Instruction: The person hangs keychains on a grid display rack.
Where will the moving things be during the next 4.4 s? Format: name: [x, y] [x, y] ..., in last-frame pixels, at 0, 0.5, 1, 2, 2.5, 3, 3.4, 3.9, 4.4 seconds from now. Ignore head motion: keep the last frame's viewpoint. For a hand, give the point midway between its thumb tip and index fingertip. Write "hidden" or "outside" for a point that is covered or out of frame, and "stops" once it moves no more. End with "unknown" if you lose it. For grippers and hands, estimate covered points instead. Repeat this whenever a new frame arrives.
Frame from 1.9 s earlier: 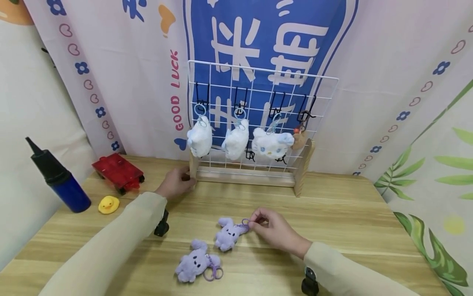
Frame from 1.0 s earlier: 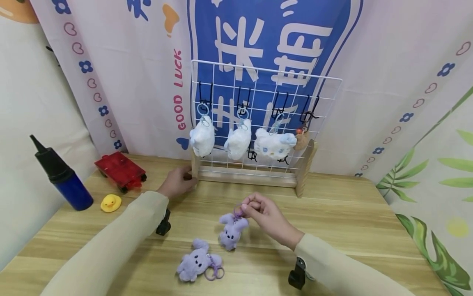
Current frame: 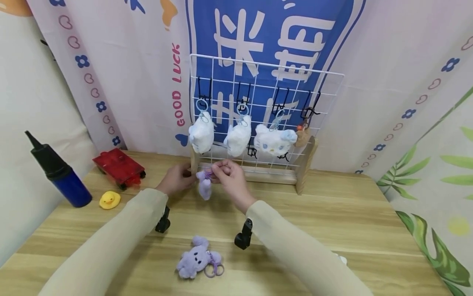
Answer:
purple plush bunny keychain: [205, 186] [198, 178] [200, 175] [202, 172] [204, 169] stops
right hand: [207, 167] [201, 159] [203, 156] [203, 157] [208, 170] [206, 219] [210, 259] [206, 265] [212, 259]

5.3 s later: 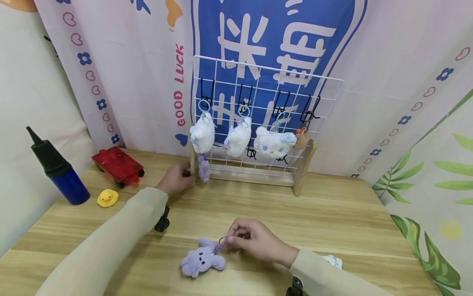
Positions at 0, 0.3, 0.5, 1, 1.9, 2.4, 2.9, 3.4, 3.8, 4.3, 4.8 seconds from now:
purple plush bunny keychain: [202, 259] [218, 250] [226, 241] [244, 216] [246, 181] [246, 179] [250, 176] stops
small white plush dog keychain: [333, 262] [333, 262] [333, 262] [333, 262] [333, 262] [333, 262] [333, 262] [333, 262] [333, 262] [333, 262] [322, 271]
right hand: [222, 240] [230, 226] [235, 217] [248, 194] [255, 164] [251, 162] [253, 164] [262, 178] [271, 213] [292, 264] [297, 271]

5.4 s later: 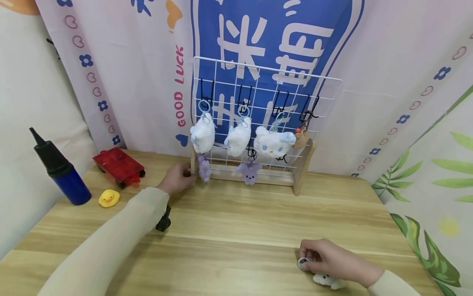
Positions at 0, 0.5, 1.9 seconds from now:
small white plush dog keychain: [327, 279] [306, 255] [281, 177]
right hand: [295, 262] [292, 228] [285, 163]

